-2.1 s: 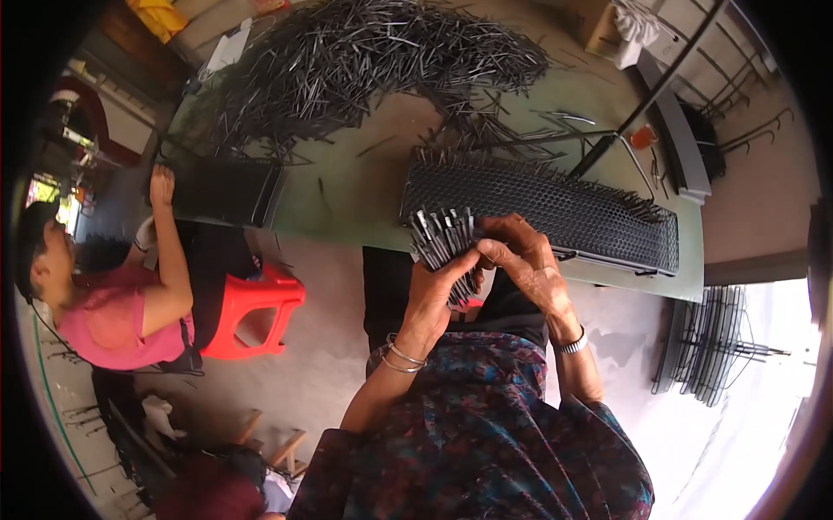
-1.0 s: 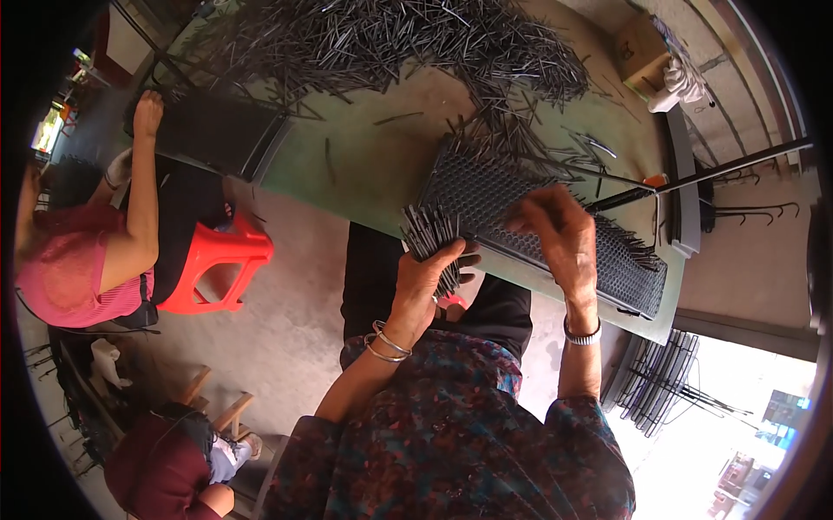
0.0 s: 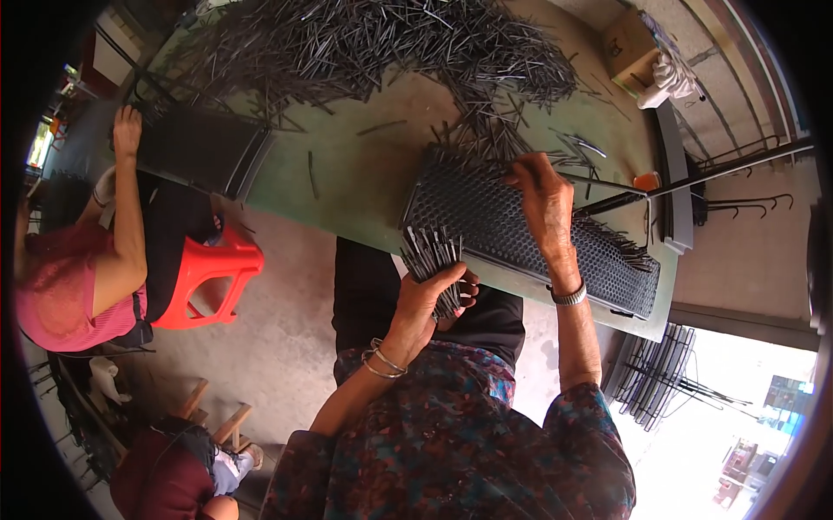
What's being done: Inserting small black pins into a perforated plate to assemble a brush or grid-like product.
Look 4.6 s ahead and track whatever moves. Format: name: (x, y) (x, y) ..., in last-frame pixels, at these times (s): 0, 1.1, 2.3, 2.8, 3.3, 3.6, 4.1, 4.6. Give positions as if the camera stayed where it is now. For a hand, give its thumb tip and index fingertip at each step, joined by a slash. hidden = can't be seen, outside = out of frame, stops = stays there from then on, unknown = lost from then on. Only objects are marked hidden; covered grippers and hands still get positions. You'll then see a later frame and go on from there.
bundle of black pins: (433, 257) (430, 248) (422, 231) (410, 249) (407, 250) (407, 249) stops
single black pin: hidden (464, 253) hidden (474, 157) (457, 158) (454, 154) (437, 141) hidden
left hand: (460, 264)/(464, 270) (457, 260)/(462, 255) (443, 236)/(443, 235) (436, 251)/(441, 255) (432, 250)/(438, 260) (432, 251)/(436, 259) (432, 249)/(439, 254) (436, 244)/(442, 244)
right hand: (522, 166)/(520, 162) (464, 238)/(461, 233) (468, 220)/(464, 221) (507, 149)/(503, 144) (480, 149)/(478, 143) (474, 145)/(469, 139) (454, 154)/(451, 140) (439, 224)/(437, 217)

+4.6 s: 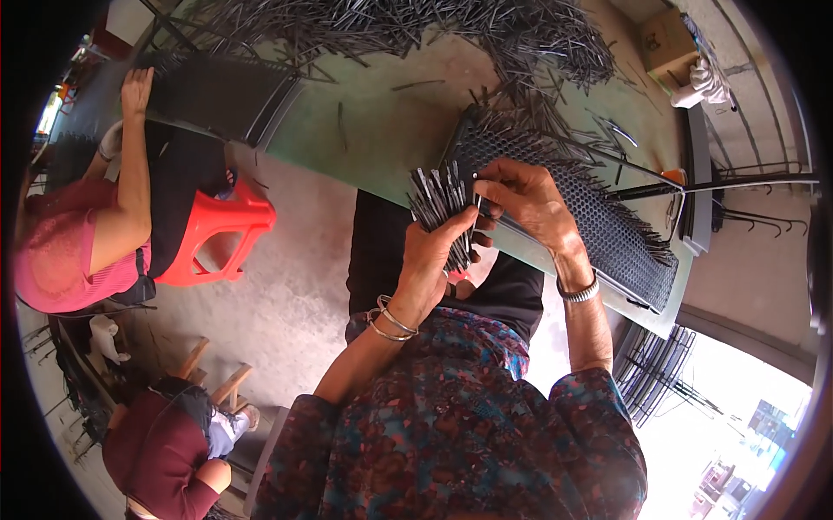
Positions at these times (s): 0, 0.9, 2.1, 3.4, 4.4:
bundle of black pins: (441, 204) (441, 206) (442, 205) (441, 210) (467, 225)
single black pin: (478, 203) (481, 206) (478, 207) (526, 145) (521, 135)
left hand: (474, 208)/(479, 209) (472, 208)/(477, 209) (467, 213)/(473, 222) (474, 218)/(477, 218) (493, 232)/(499, 228)
right hand: (478, 188)/(476, 181) (487, 183)/(481, 177) (484, 190)/(478, 184) (561, 133)/(557, 130) (541, 120)/(537, 115)

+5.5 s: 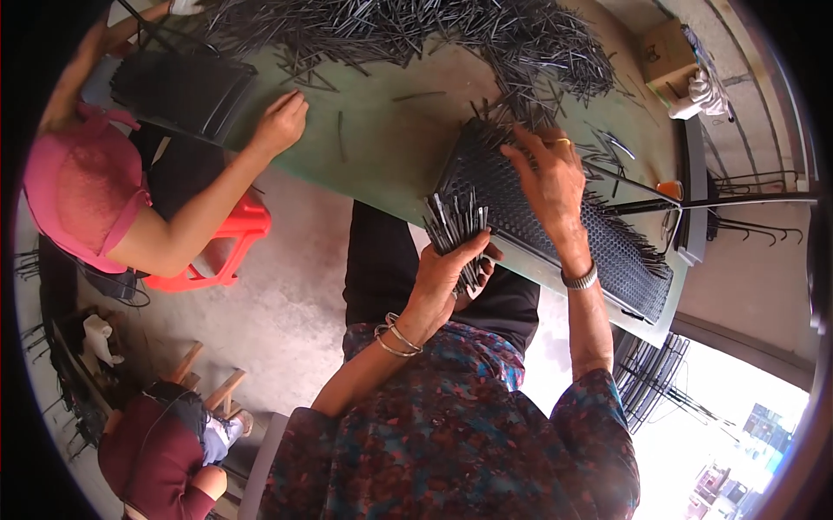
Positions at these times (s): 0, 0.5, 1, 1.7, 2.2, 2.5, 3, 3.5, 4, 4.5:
bundle of black pins: (457, 226) (454, 226) (445, 222) (457, 232) (465, 228) (472, 236) (475, 238) (489, 230) (479, 213) (481, 231)
single black pin: hidden (485, 229) (512, 204) (532, 154) (524, 149) hidden hidden hidden hidden hidden
left hand: (485, 234)/(488, 237) (487, 234)/(491, 233) (476, 227)/(480, 223) (483, 242)/(487, 238) (492, 236)/(496, 238) (500, 244)/(503, 242) (501, 250)/(499, 247) (507, 253)/(506, 250) (496, 229)/(499, 225) (503, 248)/(504, 245)
right hand: (518, 148)/(522, 129) (490, 218)/(491, 212) (544, 183)/(541, 178) (551, 159)/(551, 152) (532, 169)/(536, 154) (507, 227)/(504, 218) (509, 230)/(507, 227) (523, 221)/(522, 221) (515, 204)/(509, 199) (518, 226)/(515, 221)

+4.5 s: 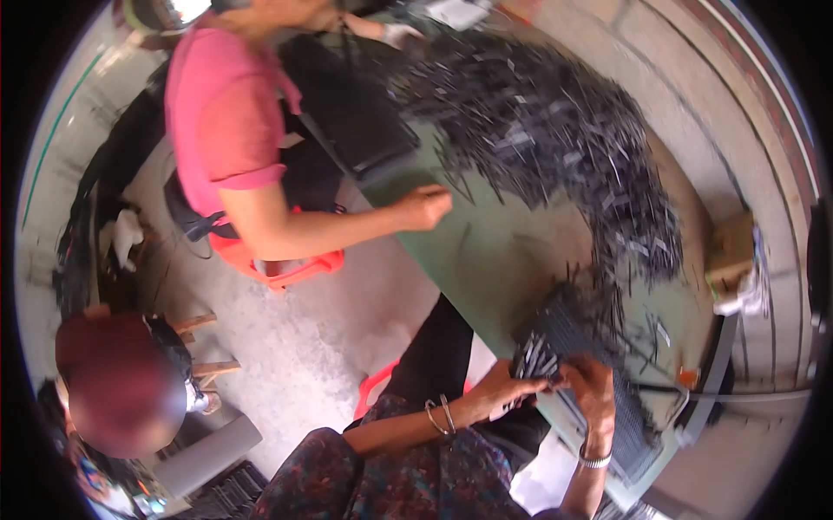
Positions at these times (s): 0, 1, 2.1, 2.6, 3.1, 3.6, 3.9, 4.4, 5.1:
single black pin: hidden (617, 333) (601, 319) (608, 317) (606, 312) (607, 318) (608, 319) (611, 319) (601, 325)
left hand: (547, 382)/(546, 379) (541, 379)/(539, 382) stops
right hand: (564, 368)/(563, 364) (630, 338)/(633, 334) (606, 326)/(609, 321) (617, 324)/(619, 324) (614, 325)/(617, 321) (613, 330)/(613, 331) (614, 331)/(612, 330) (616, 332)/(616, 329) (605, 337)/(607, 332)

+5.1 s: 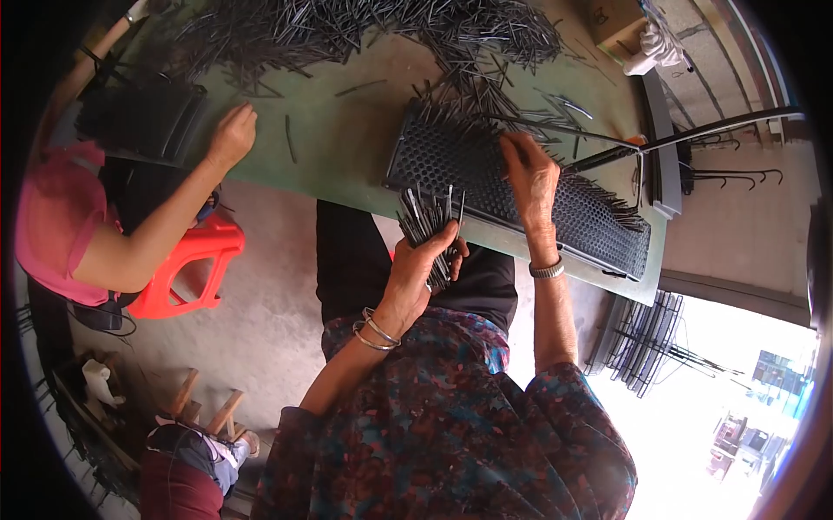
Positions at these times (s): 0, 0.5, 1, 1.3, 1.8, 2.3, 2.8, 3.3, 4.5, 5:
bundle of black pins: (429, 220) (426, 221) (429, 221) (429, 222) (431, 216) (429, 215) (427, 214) (421, 222) (400, 192) (406, 189)
single black pin: hidden hidden hidden hidden (468, 213) (472, 221) (498, 122) (480, 122) hidden hidden
left hand: (454, 224)/(459, 232) (449, 229)/(457, 232) (455, 225)/(456, 243) (456, 231)/(460, 235) (461, 222)/(465, 229) (459, 221)/(459, 224) (451, 222)/(455, 223) (447, 225)/(451, 230) (422, 194)/(432, 206) (426, 196)/(431, 209)
right hand: (506, 142)/(506, 137) (519, 134)/(520, 132) (516, 124)/(519, 123) (511, 130)/(514, 128) (470, 195)/(465, 192) (490, 192)/(484, 190) (517, 127)/(518, 121) (498, 135)/(494, 123) (436, 182)/(437, 184) (440, 177)/(442, 183)

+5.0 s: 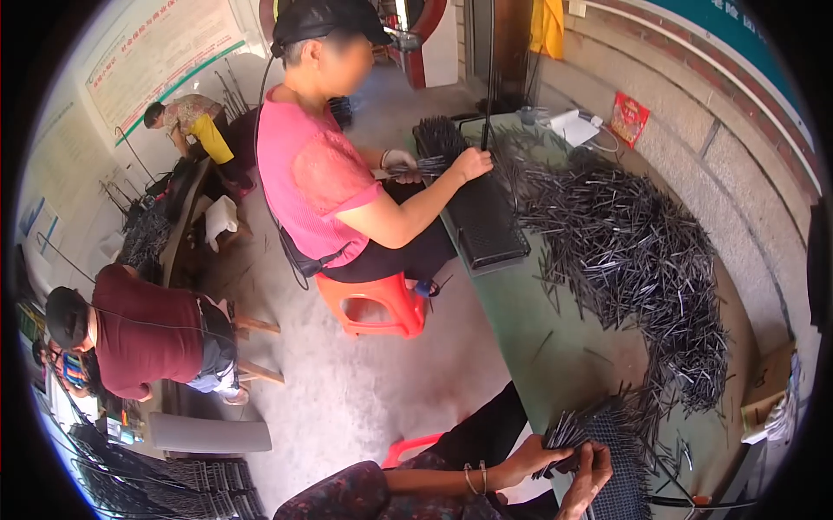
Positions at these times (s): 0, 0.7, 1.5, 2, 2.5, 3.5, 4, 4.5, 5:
bundle of black pins: (565, 435) (562, 446) (555, 455) (554, 446) (559, 437) (556, 445) (554, 442) stops
single black pin: hidden hidden (629, 433) (621, 409) (626, 388) hidden hidden hidden hidden
single black pin: hidden hidden hidden hidden hidden (575, 453) (622, 437) (629, 412) (623, 415)
left hand: (571, 449)/(563, 458) (570, 462)/(561, 467) (566, 468)/(569, 470) (565, 460)/(565, 464) (567, 456)/(567, 461) (571, 460)/(572, 461) (568, 453)/(568, 455) (563, 457)/(565, 462) (562, 457)/(566, 462)
right hand: (587, 445)/(584, 449) (585, 453)/(585, 454) (645, 436)/(644, 435) (634, 413)/(634, 412) (624, 404)/(631, 401) (583, 453)/(583, 446) (638, 434)/(638, 430) (642, 417)/(643, 411) (629, 424)/(632, 419)

